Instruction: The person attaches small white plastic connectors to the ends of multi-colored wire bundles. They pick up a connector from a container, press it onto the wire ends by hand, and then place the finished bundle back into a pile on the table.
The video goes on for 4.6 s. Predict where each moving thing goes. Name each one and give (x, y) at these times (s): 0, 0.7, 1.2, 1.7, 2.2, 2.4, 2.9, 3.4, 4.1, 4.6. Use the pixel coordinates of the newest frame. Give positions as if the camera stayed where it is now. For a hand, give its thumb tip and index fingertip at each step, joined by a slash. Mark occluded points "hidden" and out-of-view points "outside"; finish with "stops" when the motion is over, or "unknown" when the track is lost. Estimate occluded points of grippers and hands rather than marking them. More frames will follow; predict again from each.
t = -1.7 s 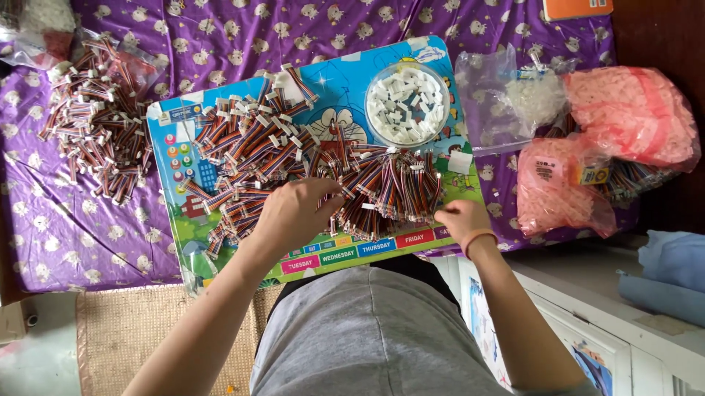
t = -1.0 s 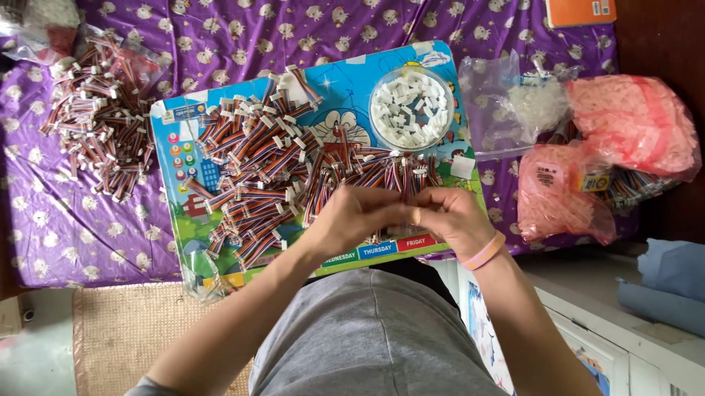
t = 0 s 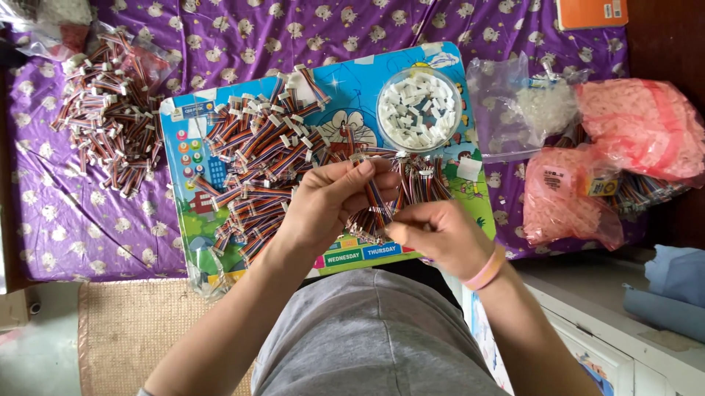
multi-colored wire bundle: (374, 198) (371, 208) (368, 225) (369, 239) (347, 244) (348, 245) (354, 245) (359, 239) (355, 237) (361, 230)
small white plastic connector: hidden hidden (386, 207) (382, 225) (393, 225) (392, 228) (391, 233) (387, 231) (385, 230) (378, 226)
left hand: (371, 162)/(387, 169) (376, 197)/(383, 205) (379, 231)/(387, 243) (390, 248)/(392, 259) (378, 240)/(381, 250) (377, 242)/(380, 252) (376, 244)/(380, 249) (377, 240)/(380, 248) (372, 220)/(375, 239) (368, 230)/(373, 245)
right hand: (389, 231)/(389, 241) (420, 189)/(395, 170) (401, 213)/(382, 194) (385, 235)/(368, 218) (402, 229)/(388, 216) (402, 232)/(389, 220) (395, 239)/(388, 225) (386, 231)/(386, 222) (387, 230)/(384, 220) (375, 228)/(377, 218)

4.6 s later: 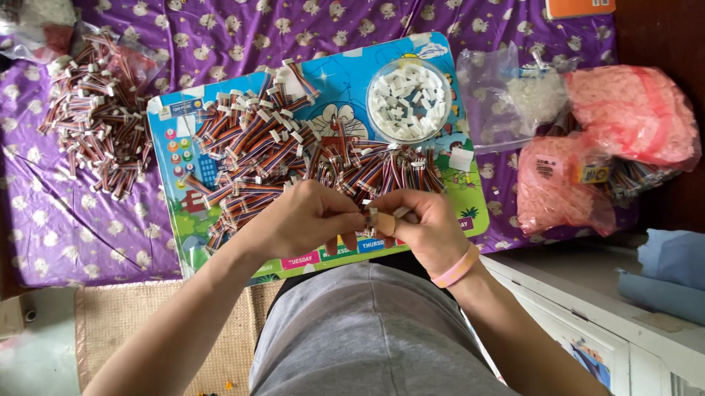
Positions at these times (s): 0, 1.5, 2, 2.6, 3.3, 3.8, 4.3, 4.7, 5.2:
multi-colored wire bundle: hidden hidden (373, 167) (379, 210) (368, 198) (367, 221) (337, 231) (338, 229) (356, 222)
left hand: (360, 220)/(366, 236) (354, 197)/(358, 189) (382, 185)/(378, 199) (403, 201)/(400, 219) (370, 190)/(379, 198) (383, 232)/(388, 238) (370, 229)/(372, 235) (368, 226)/(372, 232) (370, 222)/(375, 230)
right hand: (369, 219)/(371, 209) (451, 206)/(452, 207) (397, 207)/(406, 224) (402, 172)/(415, 213) (397, 192)/(386, 182) (390, 220)/(374, 205) (394, 220)/(381, 210) (386, 220)/(377, 206) (378, 216)/(379, 207)

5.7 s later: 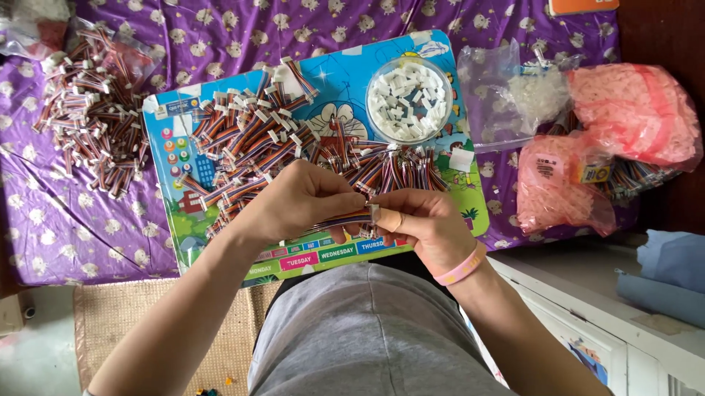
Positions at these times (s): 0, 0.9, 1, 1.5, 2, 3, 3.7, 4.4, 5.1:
multi-colored wire bundle: (342, 219) (345, 230) (347, 230) (286, 185) (282, 149) stops
multi-colored wire bundle: hidden hidden hidden hidden hidden (378, 173) (385, 188) (363, 218) (343, 227)
small white plastic connector: (374, 215) (365, 227) (365, 227) (303, 182) (300, 155) stops
left hand: (362, 202)/(366, 217) (353, 223)/(357, 235) (355, 223)/(357, 237) (294, 185)/(303, 196) (304, 179)/(304, 164) (394, 180)/(400, 194) (372, 187)/(381, 198) (373, 225)/(379, 237) (373, 223)/(373, 232)
right hand: (374, 215)/(374, 206) (361, 225)/(364, 216) (360, 225)/(362, 214) (399, 198)/(389, 193) (429, 203)/(439, 206) (390, 214)/(388, 224) (407, 170)/(391, 159) (380, 217)/(372, 219) (402, 219)/(387, 207)

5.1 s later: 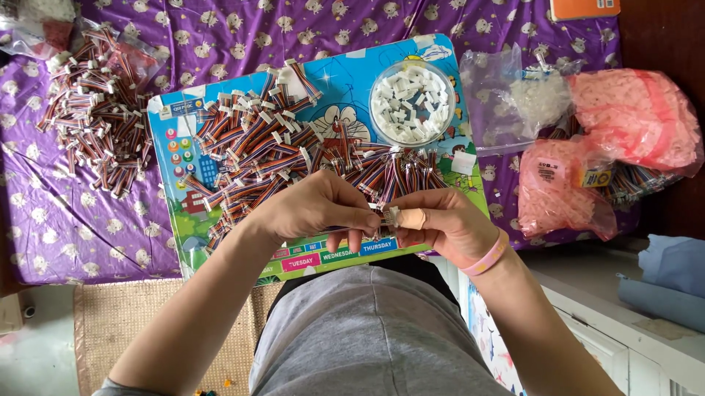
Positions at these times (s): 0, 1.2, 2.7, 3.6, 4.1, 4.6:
multi-colored wire bundle: (347, 228) (334, 231) (348, 216) (365, 215) (270, 171) (260, 168)
left hand: (377, 224)/(377, 233) (379, 228)/(378, 236) (373, 197)/(376, 214) (375, 211)/(378, 220) (281, 166)/(284, 165) (270, 170)/(267, 155)
right hand: (405, 221)/(391, 209) (395, 220)/(387, 209) (385, 211)/(382, 202) (376, 214)/(377, 206) (398, 125)/(398, 123) (364, 109)/(377, 113)

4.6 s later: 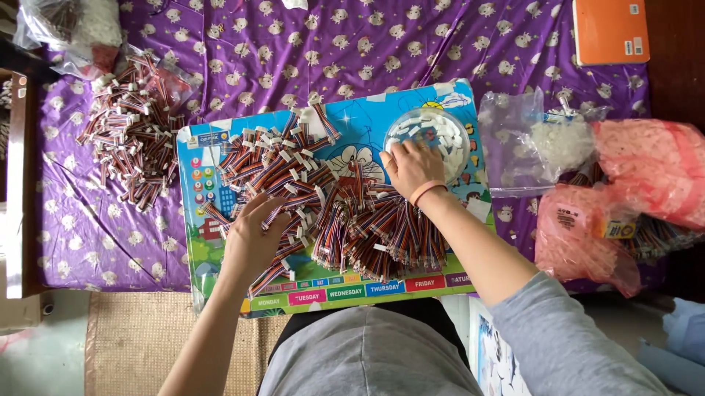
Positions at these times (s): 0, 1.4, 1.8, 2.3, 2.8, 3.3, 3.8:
multi-colored wire bundle: hidden (373, 231) (365, 224) (398, 256) (359, 263) (359, 271) (362, 278)
handful of white plastic connectors: hidden hidden hidden hidden (417, 263) (406, 270) (403, 283)
left hand: (285, 215)/(283, 199) (370, 234)/(368, 231) (392, 250)/(389, 249) (381, 256)/(387, 266) (368, 258)/(377, 261) (373, 273)/(379, 282) (381, 279)/(389, 283)
right hand: (381, 155)/(394, 158) (382, 226)/(373, 236) (382, 250)/(375, 249) (399, 242)/(402, 263) (415, 220)/(380, 222) (395, 249)/(382, 240) (390, 264)/(368, 247)

